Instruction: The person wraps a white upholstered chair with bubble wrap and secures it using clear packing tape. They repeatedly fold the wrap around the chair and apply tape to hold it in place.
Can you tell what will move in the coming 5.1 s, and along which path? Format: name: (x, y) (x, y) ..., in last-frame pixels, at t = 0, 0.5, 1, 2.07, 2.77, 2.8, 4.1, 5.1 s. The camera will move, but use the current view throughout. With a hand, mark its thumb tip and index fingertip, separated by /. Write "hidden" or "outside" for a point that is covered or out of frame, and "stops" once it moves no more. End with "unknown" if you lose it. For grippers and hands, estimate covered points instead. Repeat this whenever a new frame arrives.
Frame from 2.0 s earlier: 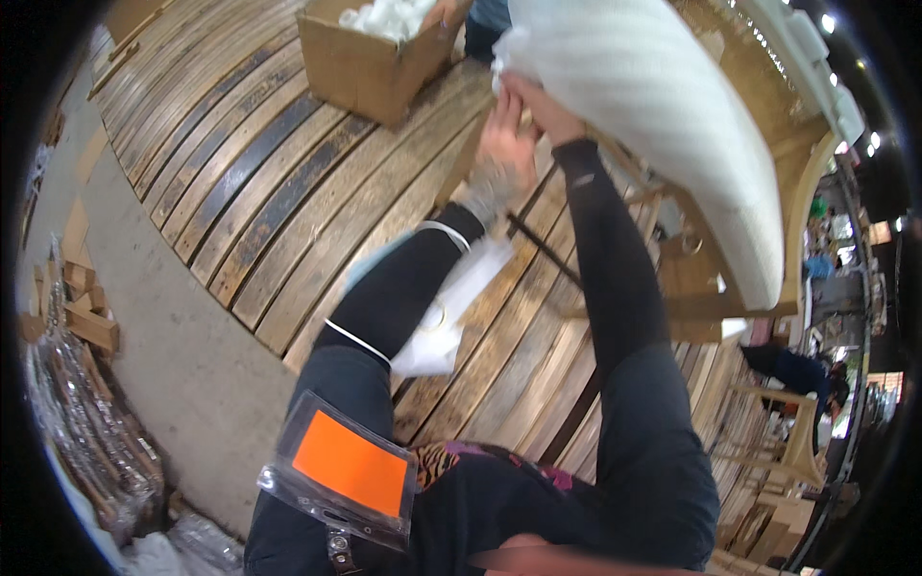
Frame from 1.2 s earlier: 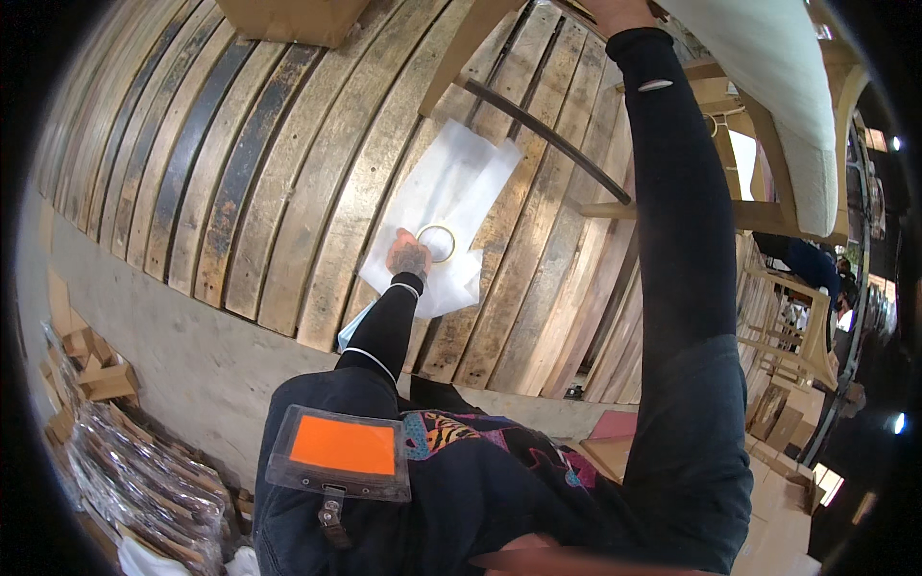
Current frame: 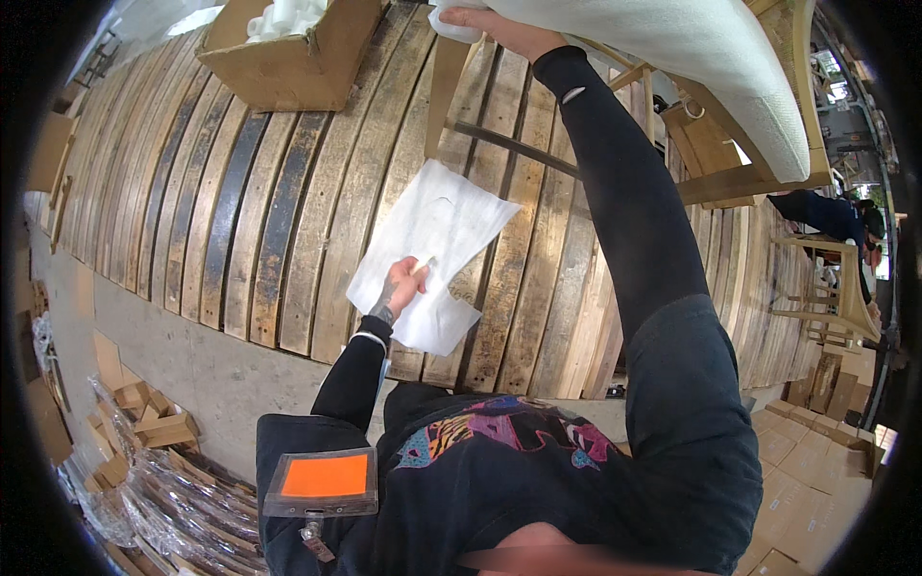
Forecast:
roll of tape: (422, 268) (419, 215) (448, 230) (463, 420) (423, 231) (420, 206) (503, 149) (497, 103)
white foam wrap sheet: (677, 50) (632, 17) outside (619, 12) (631, 26) (634, 26) outside outside
left hand: (426, 261)/(425, 270) (419, 235)/(428, 231) (460, 289)/(473, 277) (492, 508)/(462, 465) (473, 172)/(468, 182) (463, 124)/(457, 142) (433, 79)/(448, 63) (512, 70)/(476, 43)
right hand: (446, 17)/outside (438, 24)/outside (451, 19)/outside (455, 22)/outside (449, 22)/outside (447, 23)/outside (476, 93)/(475, 100) (450, 34)/(471, 48)

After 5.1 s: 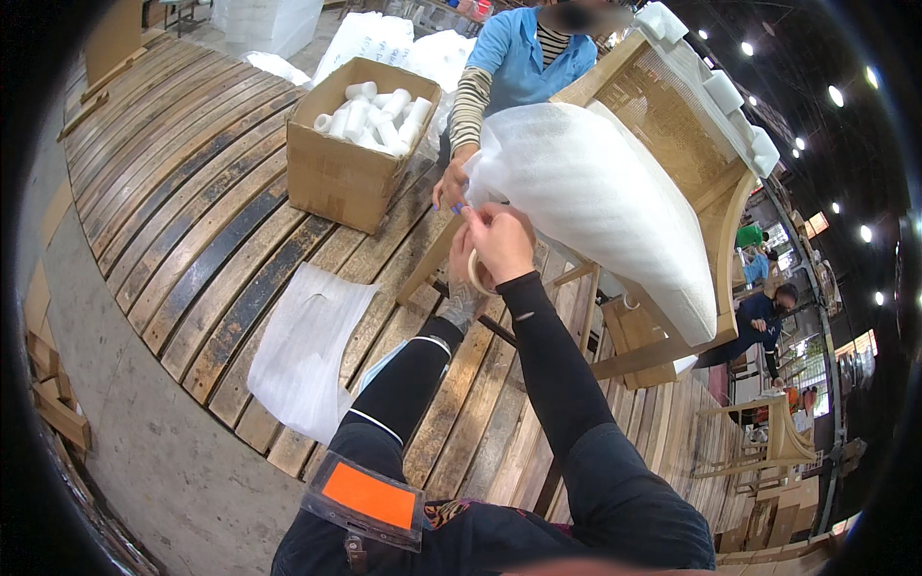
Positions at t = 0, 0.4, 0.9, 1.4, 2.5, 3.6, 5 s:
roll of tape: (483, 272) (492, 264) (505, 256) (521, 235) (467, 173) (432, 166) (501, 225)
white foam wrap sheet: (591, 187) (591, 187) (583, 194) (582, 204) (576, 215) (583, 213) (578, 198)
left hand: (497, 250)/(478, 220) (484, 257)/(486, 227) (470, 203)/(459, 191) (460, 201)/(449, 193) (478, 211)/(468, 206) (413, 157)/(416, 154) (479, 225)/(460, 200)
right hand: (468, 209)/(476, 224) (483, 206)/(496, 224) (483, 199)/(489, 213) (505, 213)/(511, 195) (485, 218)/(492, 202) (490, 213)/(498, 200) (503, 209)/(507, 194)

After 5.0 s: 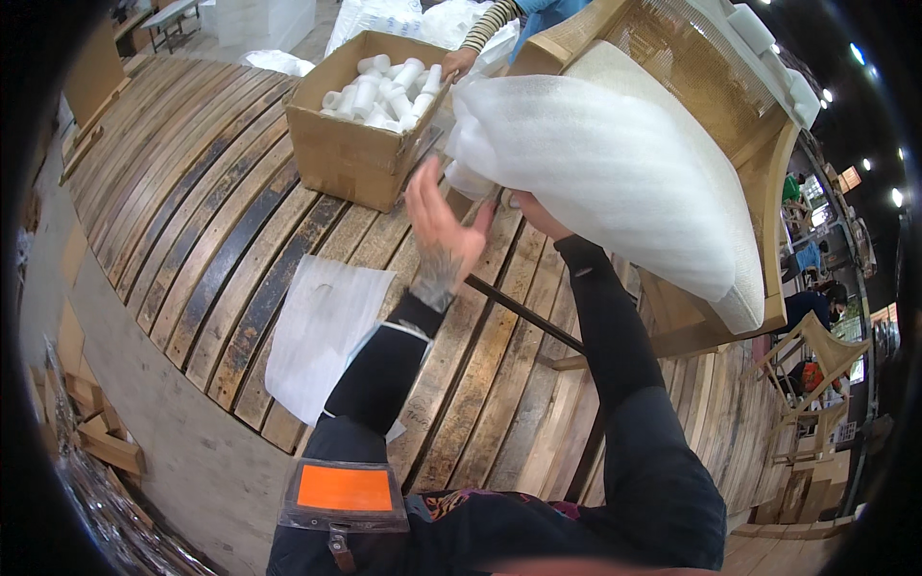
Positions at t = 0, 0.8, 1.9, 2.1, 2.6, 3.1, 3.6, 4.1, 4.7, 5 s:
roll of tape: (509, 199) (506, 215) (522, 248) (532, 235) (527, 215) (524, 204) (508, 205) (494, 212) (495, 341) (503, 376)
white foam wrap sheet: (598, 158) (593, 167) (592, 164) (595, 167) (590, 169) (588, 172) (586, 163) (589, 165) (602, 176) (623, 203)
left hand: (479, 202)/(452, 176) (501, 177)/(459, 151) (485, 195)/(461, 162) (486, 193)/(460, 157) (494, 178)/(459, 156) (495, 173)/(459, 160) (492, 168)/(460, 152) (501, 166)/(466, 142) (495, 155)/(467, 128) (502, 174)/(447, 120)
right hand: (508, 180)/(512, 161) (509, 179)/(522, 149) (509, 205)/(501, 206) (519, 202)/(516, 201) (521, 164)/(507, 181) (502, 149)/(485, 173) (528, 160)/(513, 148) (502, 154)/(491, 151) (486, 314)/(481, 315) (478, 415)/(481, 392)

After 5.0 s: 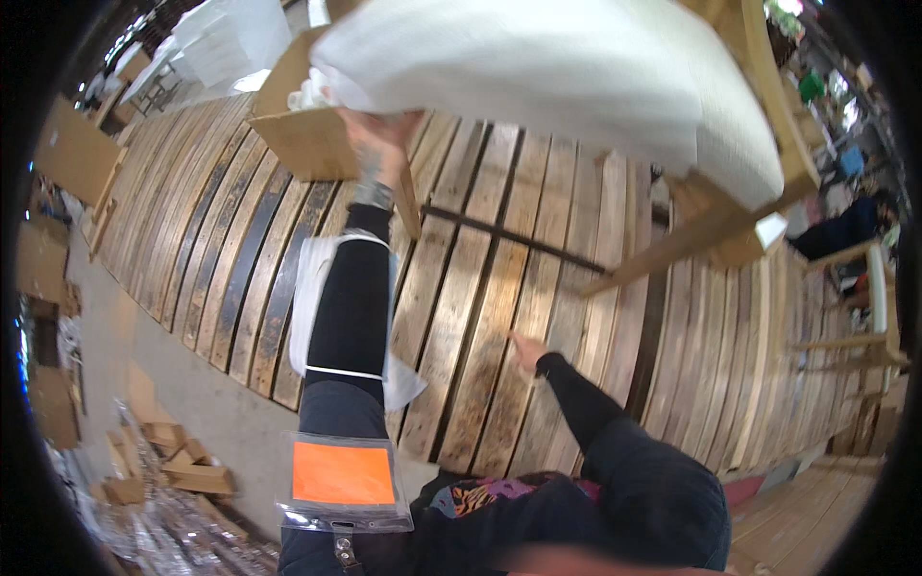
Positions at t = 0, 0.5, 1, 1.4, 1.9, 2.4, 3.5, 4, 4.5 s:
roll of tape: (509, 312) (538, 359) stops
white foam wrap sheet: (511, 72) (531, 82) (514, 65) outside outside (409, 36) (393, 39) (399, 52) (361, 75)
left hand: (415, 101)/(347, 76) (298, 65)/(276, 37) (442, 9)/outside outside outside outside outside outside (388, 292)/(344, 271)
right hand: (509, 361)/(509, 336) (551, 284)/(570, 238) (648, 97)/(669, 81) unknown

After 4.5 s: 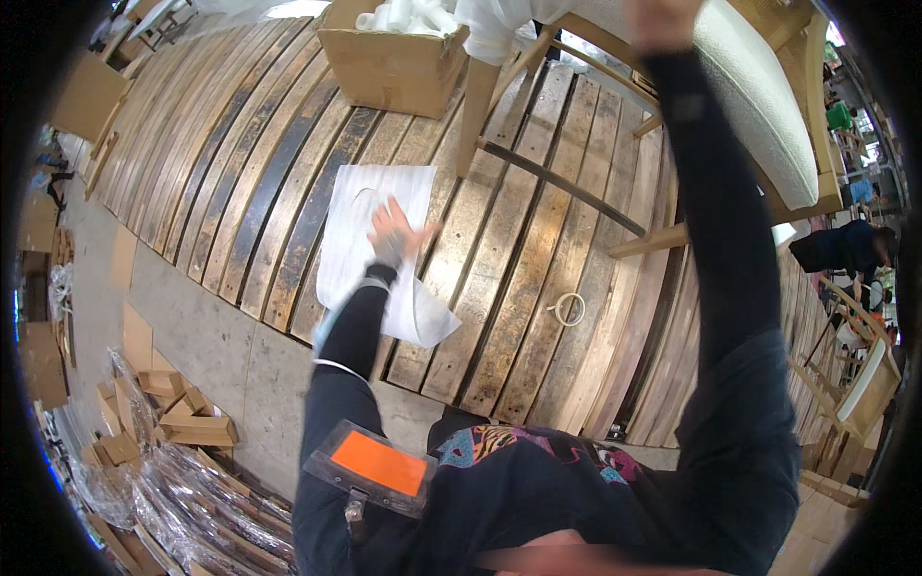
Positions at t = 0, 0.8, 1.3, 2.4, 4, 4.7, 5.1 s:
white foam wrap sheet: (377, 252) (566, 298) (654, 319) (641, 326) (766, 176) (733, 192) (730, 184)
left hand: (436, 226)/(388, 200) (566, 309)/(535, 282) (696, 298)/(688, 264) (769, 349)/(768, 334) (795, 352)/(790, 312) (750, 340)/(739, 325) (723, 305)/(702, 296)
right hand: outside (629, 309)/(623, 298) (745, 352)/(765, 322) (750, 416)/(780, 354) (792, 332)/(786, 307) (800, 338)/(796, 314) (780, 313)/(780, 294)

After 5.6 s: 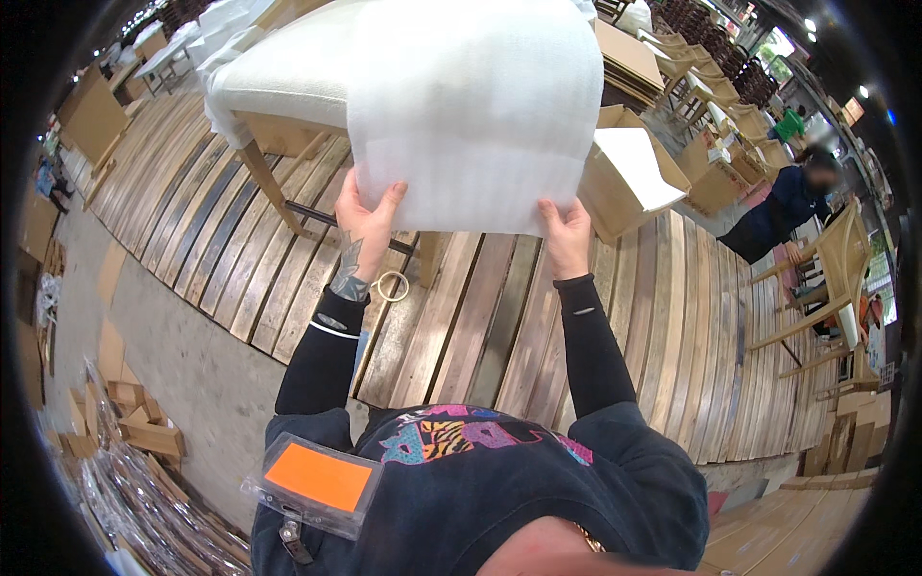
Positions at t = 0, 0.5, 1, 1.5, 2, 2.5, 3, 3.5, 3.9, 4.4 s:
white foam wrap sheet: (468, 115) (466, 123) (475, 118) (494, 103) (513, 100) (509, 100) (500, 101) (485, 96) (434, 73) (422, 84)
left hand: (390, 171)/(385, 173) (384, 166)/(379, 171) (375, 179)/(383, 192) (389, 163)/(397, 174) (413, 157)/(419, 155) (418, 163)/(419, 166) (414, 159)/(410, 164) (434, 184)/(416, 168) (453, 176)/(398, 161) (451, 174)/(406, 164)
right hand: (543, 196)/(545, 186) (556, 184)/(554, 204) (541, 198)/(538, 203) (564, 180)/(558, 186) (574, 164)/(571, 170) (567, 161)/(568, 164) (563, 157)/(563, 161) (540, 156)/(538, 159) (486, 125)/(491, 137) (519, 155)/(528, 145)

